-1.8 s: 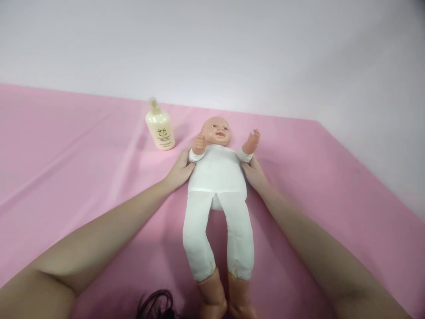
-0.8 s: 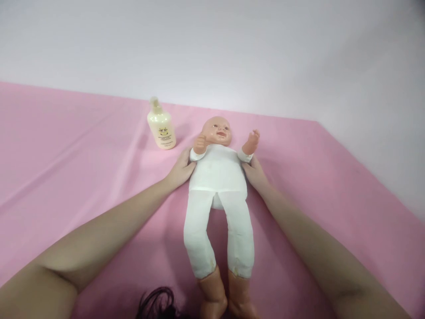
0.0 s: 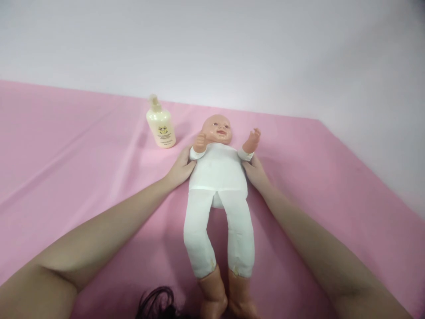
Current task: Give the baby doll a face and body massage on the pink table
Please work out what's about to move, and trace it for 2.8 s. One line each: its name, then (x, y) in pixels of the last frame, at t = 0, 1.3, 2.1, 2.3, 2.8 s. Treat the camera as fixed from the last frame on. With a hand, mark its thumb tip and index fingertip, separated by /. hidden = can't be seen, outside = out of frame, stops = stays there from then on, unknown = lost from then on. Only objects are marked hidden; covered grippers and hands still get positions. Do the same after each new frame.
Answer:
left hand: (197, 160)/(199, 145) (197, 159)/(202, 148) (192, 150)/(193, 146) (194, 152)/(191, 148) (192, 151)/(187, 142)
right hand: (242, 160)/(239, 154) (243, 161)/(238, 153) (244, 155)/(242, 152) (246, 153)/(247, 148) (261, 151)/(268, 137)

